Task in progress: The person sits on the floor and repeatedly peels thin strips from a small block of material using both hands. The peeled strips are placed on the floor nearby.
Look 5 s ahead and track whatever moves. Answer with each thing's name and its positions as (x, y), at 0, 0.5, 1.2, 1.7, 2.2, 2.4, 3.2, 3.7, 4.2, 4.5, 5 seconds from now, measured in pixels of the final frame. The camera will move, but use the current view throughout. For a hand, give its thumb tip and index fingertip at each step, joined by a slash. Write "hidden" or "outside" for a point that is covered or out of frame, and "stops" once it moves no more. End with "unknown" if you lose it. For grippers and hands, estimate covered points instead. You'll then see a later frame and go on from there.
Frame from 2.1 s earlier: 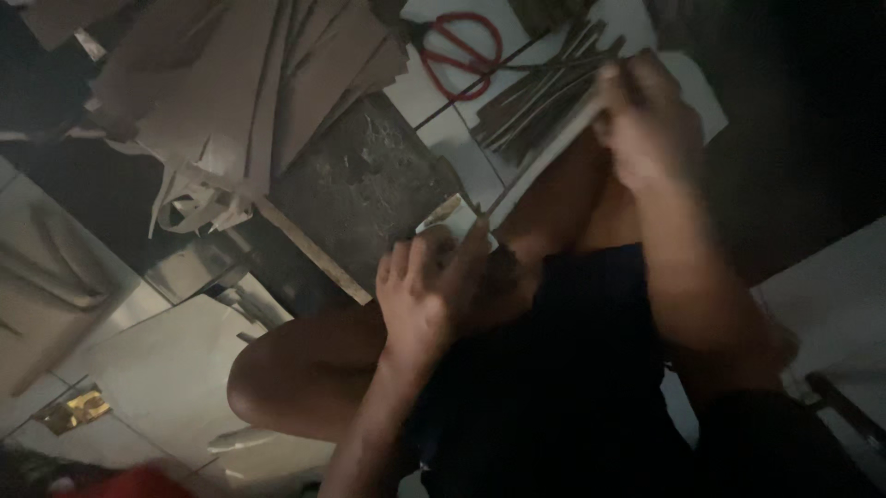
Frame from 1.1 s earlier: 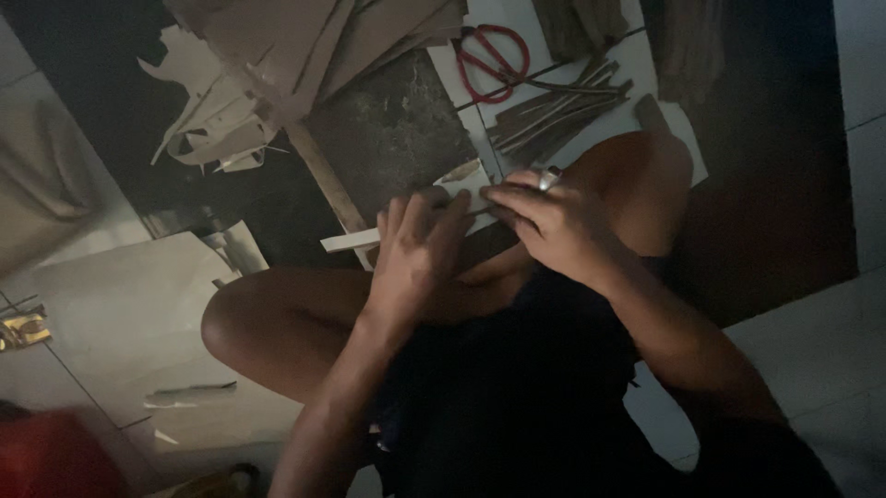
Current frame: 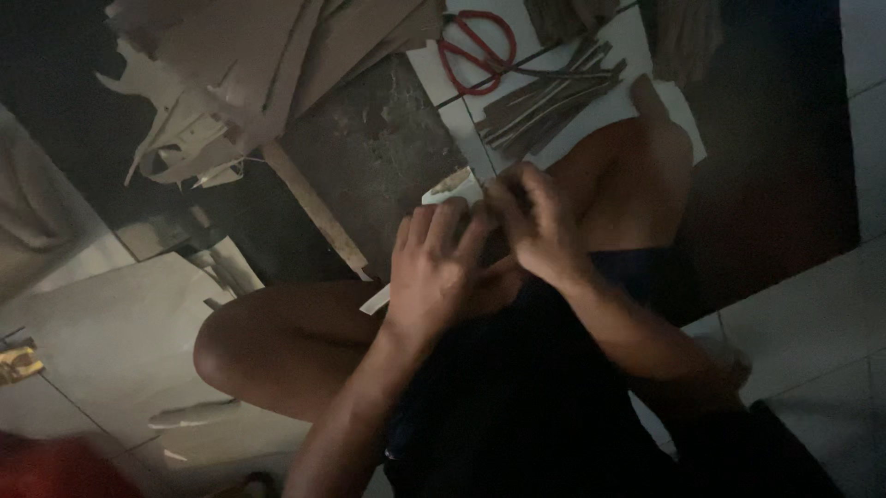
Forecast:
thin brown strip with pale underside: (446, 249) (482, 221) (492, 216) (495, 213) (498, 210) (499, 206) (496, 196) (500, 188) (576, 115) (584, 97) (551, 99)
left hand: (489, 246)/(481, 208) (463, 253)/(481, 217) (463, 249)/(484, 223) (471, 245)/(486, 222) (470, 246)/(486, 223) (472, 243)/(485, 224) (482, 244)/(497, 224) (496, 239)/(507, 230) (494, 253)/(518, 225) (493, 259)/(514, 234) (495, 260)/(515, 234)
right hand: (493, 189)/(494, 191) (503, 183)/(497, 191) (503, 161)/(507, 174) (498, 152)/(501, 170) (495, 149)/(499, 165) (493, 151)/(499, 167) (487, 143)/(491, 153) (495, 130)/(494, 127) (642, 50)/(632, 62) (640, 95)/(633, 63) (583, 78)/(579, 72)

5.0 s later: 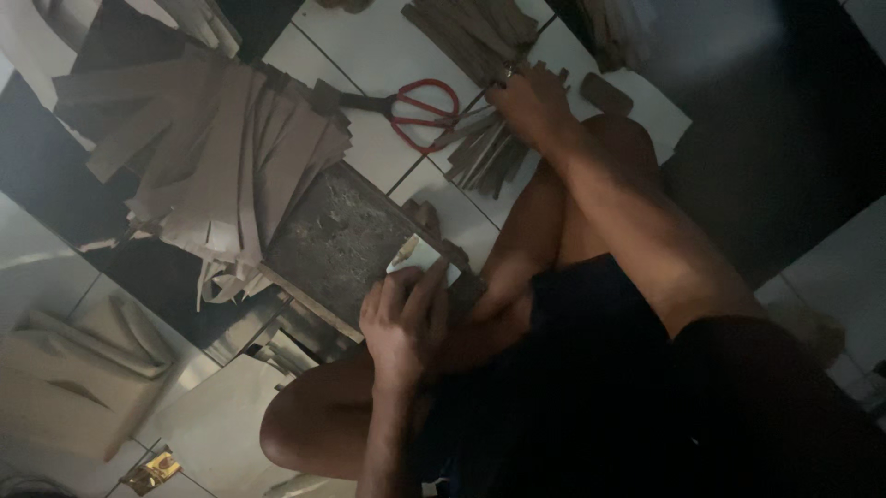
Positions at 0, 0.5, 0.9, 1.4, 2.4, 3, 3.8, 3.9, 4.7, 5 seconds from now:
thin brown strip with pale underside: hidden hidden (205, 173) (388, 265) (365, 302) (400, 291) (439, 247) (440, 241) (451, 222) (461, 218)
left hand: (437, 284)/(439, 259) (374, 270)/(371, 251) (248, 171)/(213, 148) (383, 317)/(383, 279) (400, 286)/(398, 261) (454, 286)/(411, 255) (421, 280)/(418, 258) (424, 282)/(419, 258) (428, 284)/(429, 261) (428, 283)/(432, 254)
right hand: (496, 94)/(493, 90) (502, 141)/(476, 134) (496, 167)/(503, 157) (476, 214)/(468, 196) (428, 239)/(411, 244) (424, 222)/(423, 216) (450, 195)/(461, 200) (450, 192)/(460, 196) (460, 168)/(473, 172) (472, 160)/(483, 159)

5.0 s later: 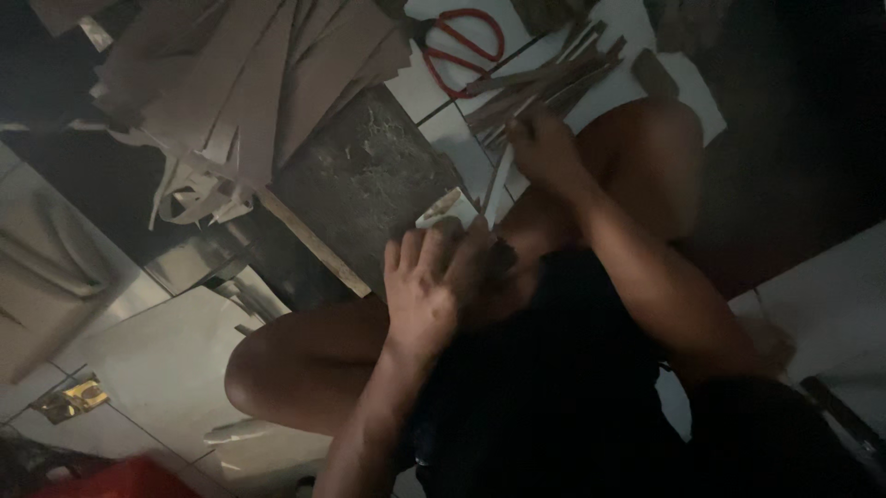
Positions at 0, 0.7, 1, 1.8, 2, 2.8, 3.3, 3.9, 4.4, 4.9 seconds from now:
thin brown strip with pale underside: (498, 183) (484, 211) (419, 267) (399, 279) (400, 279) (441, 248) (462, 234) (473, 224) (476, 218) (479, 213)
left hand: (467, 249)/(481, 217) (464, 218)/(473, 193) (448, 267)/(451, 229) (448, 275)/(450, 242) (450, 277)/(454, 242) (455, 276)/(452, 237) (448, 265)/(459, 237) (449, 262)/(460, 238) (451, 258)/(461, 235) (454, 257)/(463, 237)
right hand: (510, 121)/(517, 123) (540, 297)/(550, 278) (497, 247)/(489, 232) (488, 229)/(473, 227) (488, 231)/(471, 230) (474, 195)/(476, 204) (474, 195)/(474, 198) (478, 179)/(486, 192) (471, 169)/(479, 177) (471, 159)/(480, 173)

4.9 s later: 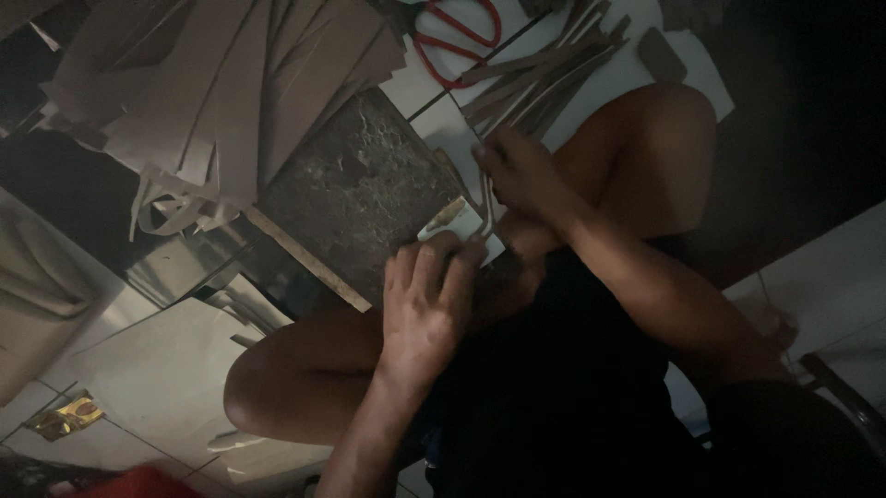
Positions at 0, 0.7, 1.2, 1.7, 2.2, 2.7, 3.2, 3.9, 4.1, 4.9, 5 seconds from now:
thin brown strip with pale underside: (489, 209) (489, 196) (539, 153) (555, 80) hidden hidden hidden hidden hidden hidden hidden
thin brown strip with pale underside: hidden hidden hidden hidden (189, 85) (435, 239) (404, 257) (431, 267) (441, 260) (492, 222) (495, 217)
left hand: (466, 262)/(476, 242) (476, 269)/(484, 245) (474, 274)/(489, 244) (419, 243)/(413, 210) (224, 70)/(185, 4) (409, 278)/(418, 237) (455, 235)/(449, 203) (477, 266)/(473, 223) (481, 253)/(480, 221) (475, 262)/(486, 235) (474, 266)/(487, 234)
right hand: (478, 146)/(487, 161) (478, 139)/(489, 141) (584, 56)/(579, 54) (611, 23)/outside (604, 44)/(616, 21) (561, 126)/(548, 108) (493, 200)/(467, 192) (510, 183)/(501, 173) (492, 185)/(488, 183) (504, 170)/(503, 182) (503, 165)/(503, 178)

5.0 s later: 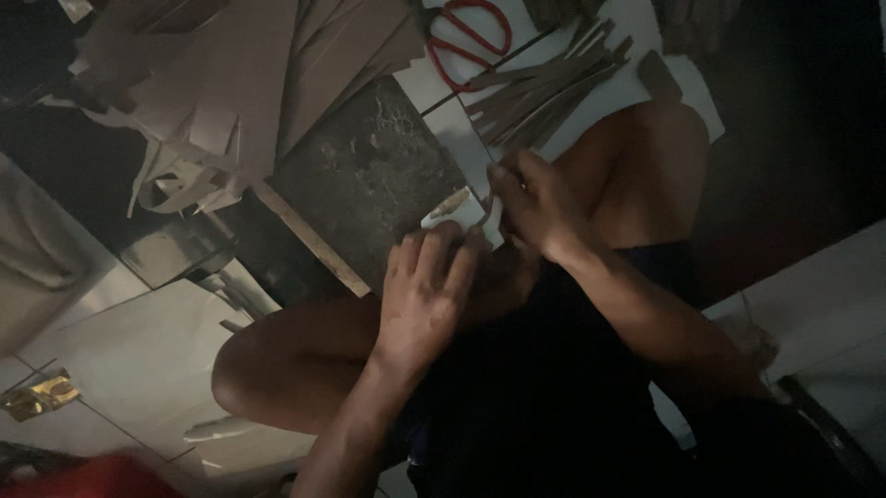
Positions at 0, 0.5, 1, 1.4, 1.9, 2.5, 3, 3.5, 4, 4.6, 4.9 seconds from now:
thin brown strip with pale underside: (483, 219) (490, 202) (498, 195) (515, 157) (484, 210) (389, 261) (376, 230) (406, 273) (402, 274) (404, 280) (433, 277)
left hand: (460, 264)/(475, 233) (466, 264)/(477, 233) (464, 267)/(478, 238) (470, 268)/(481, 243) (467, 220)/(467, 193) (454, 263)/(452, 229) (450, 247)/(450, 215) (458, 269)/(457, 237) (453, 257)/(459, 237) (450, 268)/(469, 242) (503, 287)/(478, 241)
right hand: (494, 169)/(493, 183) (493, 155)/(500, 164) (498, 129)/(503, 139) (554, 81)/(560, 85) (548, 304)/(561, 294) (504, 234)/(478, 205) (493, 233)/(484, 208) (501, 230)/(487, 212) (497, 228)/(482, 219) (501, 234)/(490, 234) (500, 212)/(497, 207)

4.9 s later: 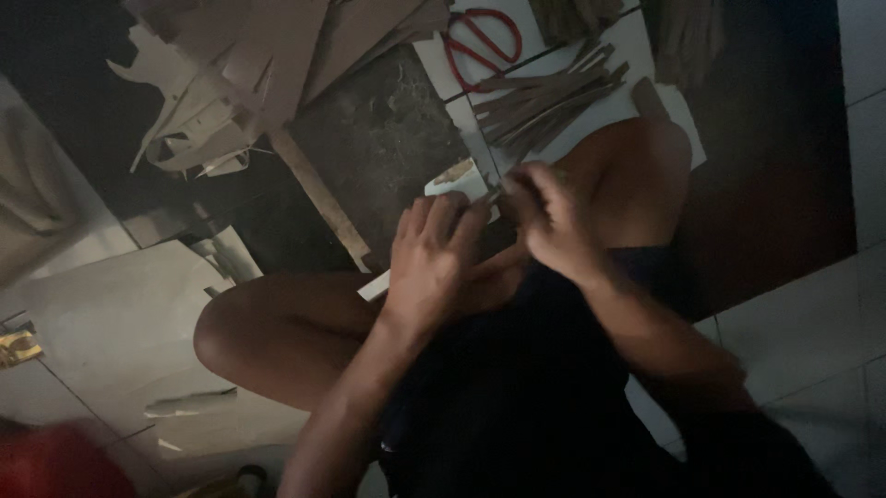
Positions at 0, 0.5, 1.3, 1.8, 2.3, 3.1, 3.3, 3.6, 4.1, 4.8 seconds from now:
thin brown strip with pale underside: (436, 242) (476, 217) (491, 214) (494, 211) (498, 207) (500, 201) (499, 197) (500, 194) (505, 183) (573, 96)
left hand: (503, 257)/(485, 205) (466, 240)/(478, 212) (463, 238)/(483, 217) (463, 239)/(484, 218) (466, 242)/(485, 217) (475, 236)/(490, 219) (476, 235)/(492, 217) (481, 236)/(495, 221) (488, 245)/(504, 224) (446, 223)/(451, 207)
right hand: (506, 187)/(503, 184) (502, 176)/(496, 180) (506, 164)/(504, 174) (508, 155)/(509, 164) (504, 148)/(505, 160) (497, 145)/(503, 153) (495, 140)/(498, 148) (496, 144)/(500, 150) (505, 129)/(509, 127) (625, 85)/(625, 74)

